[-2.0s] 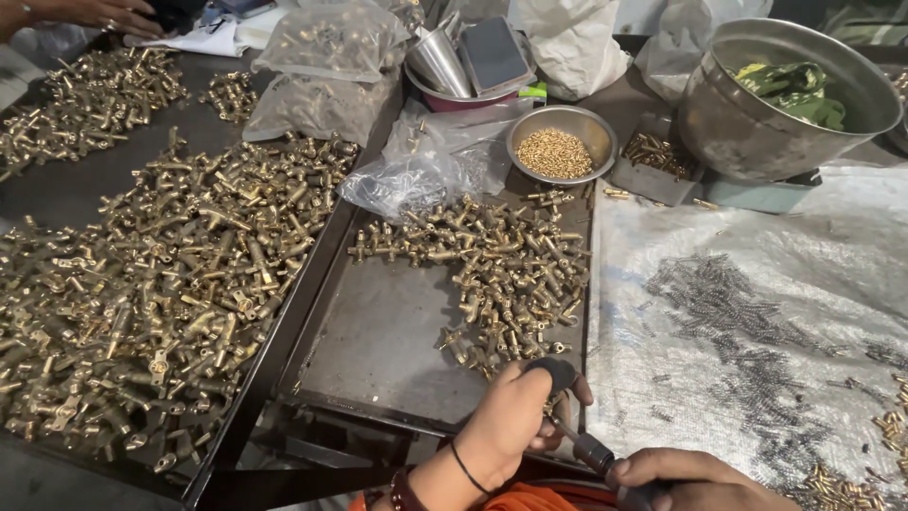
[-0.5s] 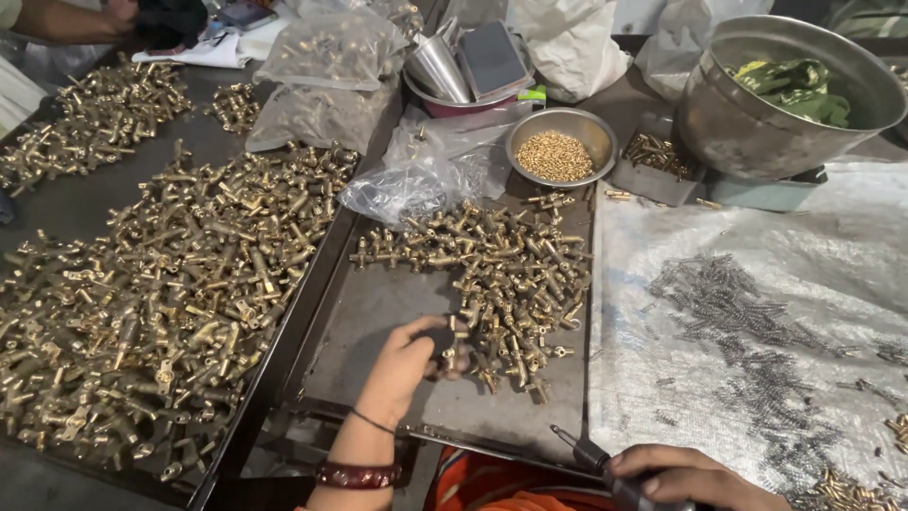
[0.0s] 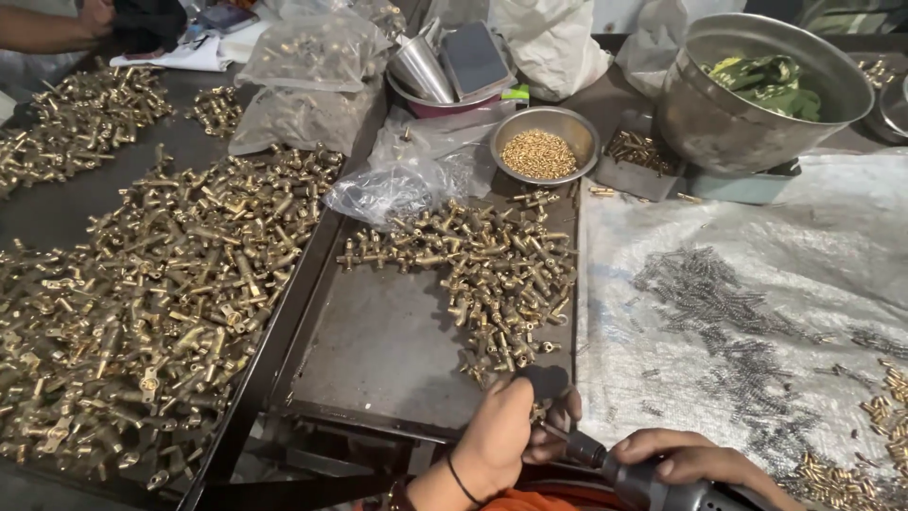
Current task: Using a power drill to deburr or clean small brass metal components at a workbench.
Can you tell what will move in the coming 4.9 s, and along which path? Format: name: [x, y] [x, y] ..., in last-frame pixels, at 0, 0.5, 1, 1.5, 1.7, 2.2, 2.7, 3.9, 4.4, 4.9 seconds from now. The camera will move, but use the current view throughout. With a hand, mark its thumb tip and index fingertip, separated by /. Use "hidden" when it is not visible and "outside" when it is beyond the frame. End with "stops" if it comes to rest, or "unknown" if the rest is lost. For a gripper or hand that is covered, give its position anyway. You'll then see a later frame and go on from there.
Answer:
grey and black power drill: [678, 493] [645, 497] [610, 490] [625, 496] [633, 493] [621, 493] [699, 494] [715, 483] [700, 477] [686, 485]
small brass valve fitting: [539, 412] [544, 414] [546, 431] [388, 295] [320, 236] hidden hidden hidden hidden hidden
small brass valve fitting: hidden hidden hidden hidden hidden [483, 360] [545, 410] hidden hidden hidden
left hand: [548, 380]/[569, 414] [551, 381]/[573, 407] [556, 401]/[576, 422] [540, 387]/[560, 398] [326, 308]/[344, 259] [477, 376]/[486, 362] [554, 375]/[571, 405] [560, 408]/[595, 414] [438, 324]/[446, 288] [477, 350]/[481, 313]
right hand: [705, 510]/[668, 471] outside/[659, 506] outside outside/[725, 499] outside/[641, 495] outside/[640, 504] [749, 499]/[691, 466] [727, 481]/[692, 447] [674, 493]/[675, 438] [722, 477]/[662, 451]

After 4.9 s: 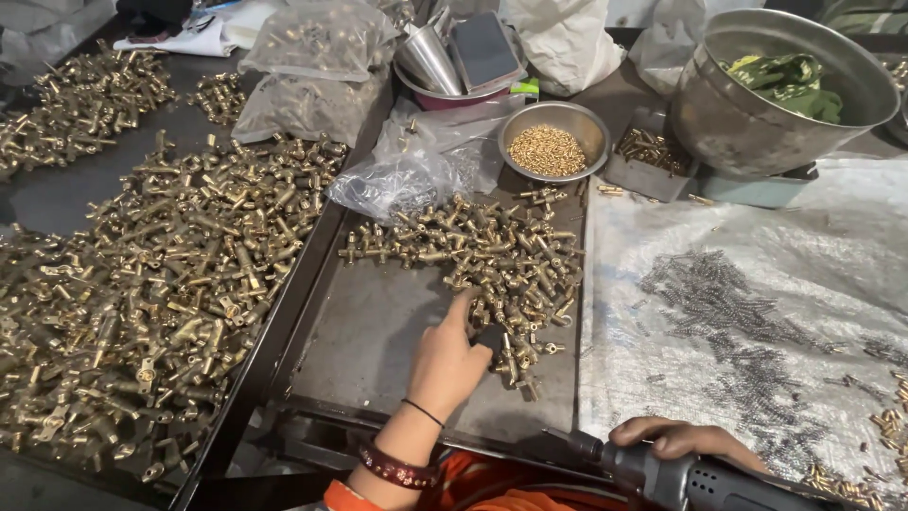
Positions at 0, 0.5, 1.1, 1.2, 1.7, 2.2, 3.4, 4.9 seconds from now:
grey and black power drill: [688, 481] [688, 482] [693, 480] [707, 476] [708, 481] [713, 485] [659, 491] [704, 494]
small brass valve fitting: hidden [473, 341] [490, 366] [505, 365] [542, 401] [546, 398] [510, 373] hidden
left hand: [480, 342]/[484, 305] [481, 350]/[482, 332] [493, 348]/[505, 332] [508, 342]/[520, 328] [544, 365]/[563, 389] [551, 352]/[571, 383] [518, 357]/[523, 382] [552, 373]/[575, 408]
right hand: [725, 474]/[665, 447] [727, 476]/[660, 451] [733, 481]/[673, 439] [713, 475]/[701, 417] [772, 489]/[714, 440] [750, 476]/[704, 448] outside/[677, 500] [744, 497]/[692, 468]

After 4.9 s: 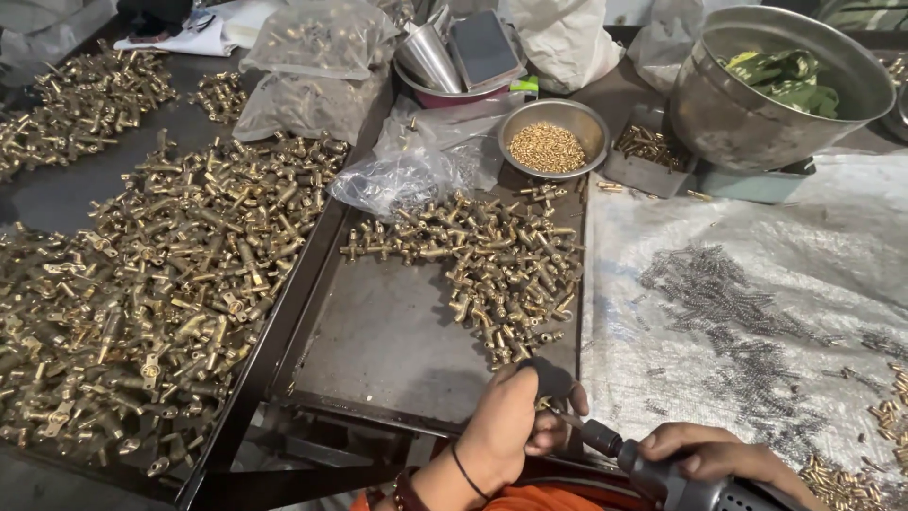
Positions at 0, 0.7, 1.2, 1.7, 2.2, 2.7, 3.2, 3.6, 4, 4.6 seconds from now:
grey and black power drill: [702, 491] [749, 447] [753, 447] [717, 452] [713, 453] [727, 455] [728, 459] [733, 450] [727, 452] [721, 457]
small brass valve fitting: [546, 403] [546, 413] [560, 419] hidden hidden hidden hidden hidden hidden hidden
small brass valve fitting: hidden hidden hidden hidden [455, 333] [536, 398] [537, 399] [547, 412] [498, 364] hidden
left hand: [551, 372]/[574, 406] [546, 363]/[582, 377] [542, 413]/[585, 380] [393, 287]/[413, 248] [450, 351]/[446, 319] [554, 366]/[554, 384] [543, 347]/[570, 390] [538, 394]/[577, 376] [497, 348]/[515, 318] [466, 340]/[477, 318]
right hand: [741, 494]/[690, 465] [737, 458]/[706, 398] [746, 467]/[709, 399] [684, 459]/[671, 399] [668, 464]/[664, 411] [689, 474]/[696, 411] [689, 489]/[690, 419] [706, 478]/[688, 405] [698, 471]/[684, 405] [680, 475]/[675, 413]

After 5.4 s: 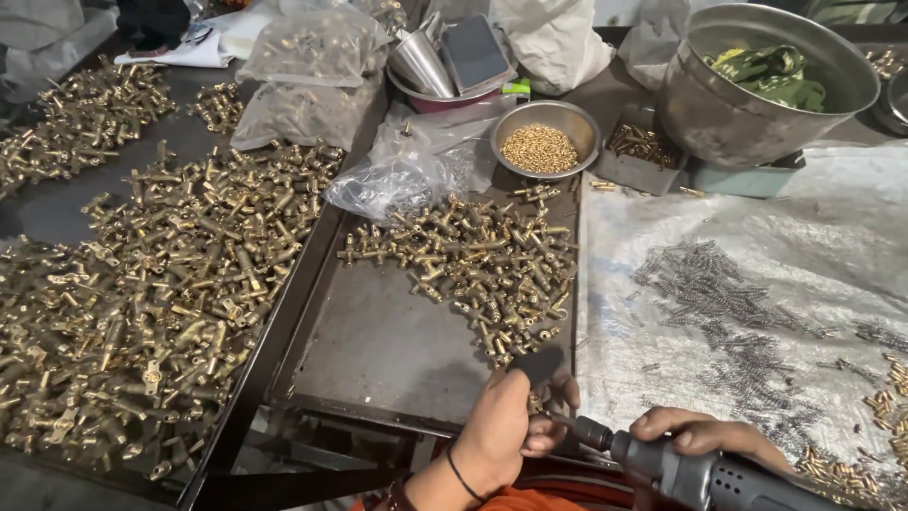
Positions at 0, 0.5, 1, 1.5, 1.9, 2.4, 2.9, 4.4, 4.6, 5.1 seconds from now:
grey and black power drill: [702, 480] [698, 488] [665, 496] [683, 486] [658, 491] [683, 486] [701, 486] [730, 447] [734, 443] [715, 449]
small brass valve fitting: hidden hidden hidden hidden [420, 292] [528, 385] [545, 399] hidden [317, 234] hidden
left hand: [544, 360]/[568, 403] [546, 367]/[569, 394] [554, 385]/[575, 410] [369, 254]/[390, 238] [427, 318]/[416, 289] [530, 359]/[538, 355] [547, 365]/[571, 396] [543, 379]/[557, 372] [320, 268]/[357, 250] [451, 358]/[459, 340]
right hand: [716, 473]/[690, 435] [704, 477]/[684, 456] outside/[662, 492] [699, 476]/[667, 458] [687, 498]/[653, 482] [689, 492]/[667, 466] [703, 487]/[686, 456] [697, 473]/[691, 407] [699, 468]/[696, 401] [679, 473]/[679, 408]

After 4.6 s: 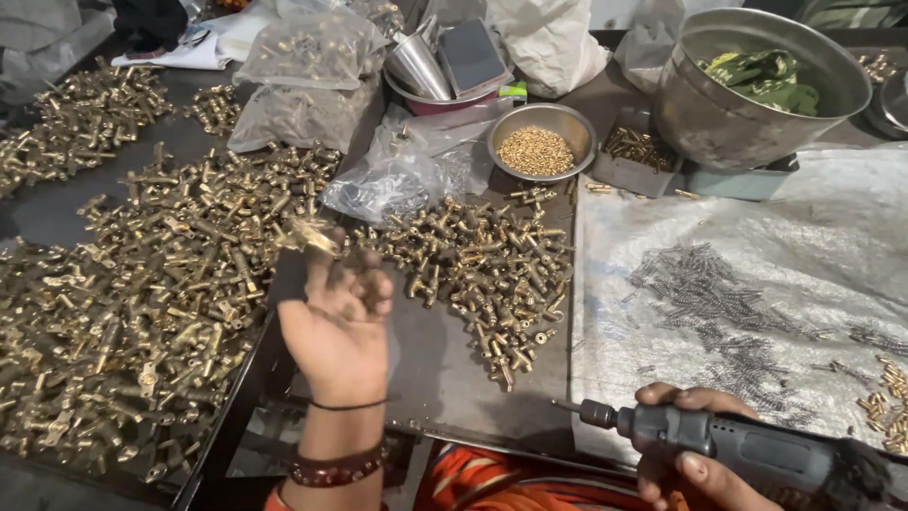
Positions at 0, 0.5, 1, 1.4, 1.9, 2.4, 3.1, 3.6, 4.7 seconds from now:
grey and black power drill: [724, 441] [705, 447] [688, 458] [696, 467] [712, 454] [722, 448] [702, 455] [688, 450] [698, 472]
small brass valve fitting: hidden [433, 316] [509, 394] [533, 403] [531, 401] [543, 406] hidden hidden hidden
small brass valve fitting: hidden hidden hidden hidden hidden hidden hidden [483, 339] [532, 396]
left hand: [314, 269]/[350, 252] [445, 359]/[453, 341] [513, 375]/[527, 352] [537, 368]/[557, 402] [528, 350]/[553, 382] [531, 391]/[558, 379] [384, 301]/[400, 267] [488, 368]/[478, 324] [534, 360]/[560, 388]
right hand: [690, 466]/[687, 400] [670, 471]/[670, 407] [651, 472]/[660, 410] [652, 490]/[662, 424] [687, 479]/[685, 411] [697, 473]/[686, 402] [667, 476]/[664, 407] [646, 476]/[646, 413] [695, 485]/[679, 428]

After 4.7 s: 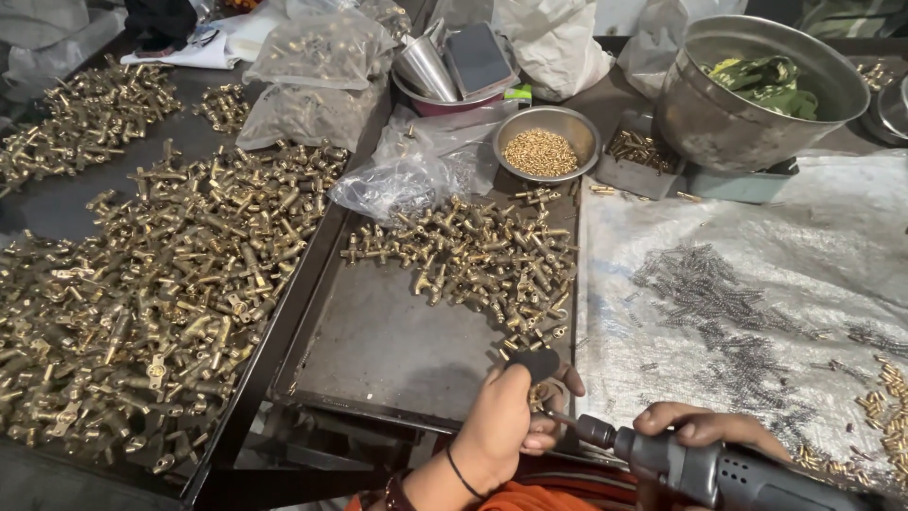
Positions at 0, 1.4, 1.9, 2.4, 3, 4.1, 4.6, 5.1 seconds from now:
grey and black power drill: [709, 474] [687, 478] [697, 473] [698, 473] [708, 475] [737, 464] [727, 461] [713, 454]
small brass valve fitting: hidden [507, 357] [527, 373] [536, 396] [543, 397] [547, 418] [427, 293] hidden
left hand: [545, 360]/[570, 388] [500, 378]/[498, 353] [515, 352]/[531, 360] [535, 380]/[551, 364] [551, 360]/[572, 397] [543, 399]/[581, 389] [405, 299]/[432, 276] [532, 367]/[508, 345]
right hand: [706, 487]/[690, 430] [679, 489]/[656, 430] [655, 500]/[666, 433] [652, 498]/[663, 434] [700, 472]/[689, 434] [712, 492]/[705, 423] [696, 483]/[690, 415] [665, 471]/[667, 415]

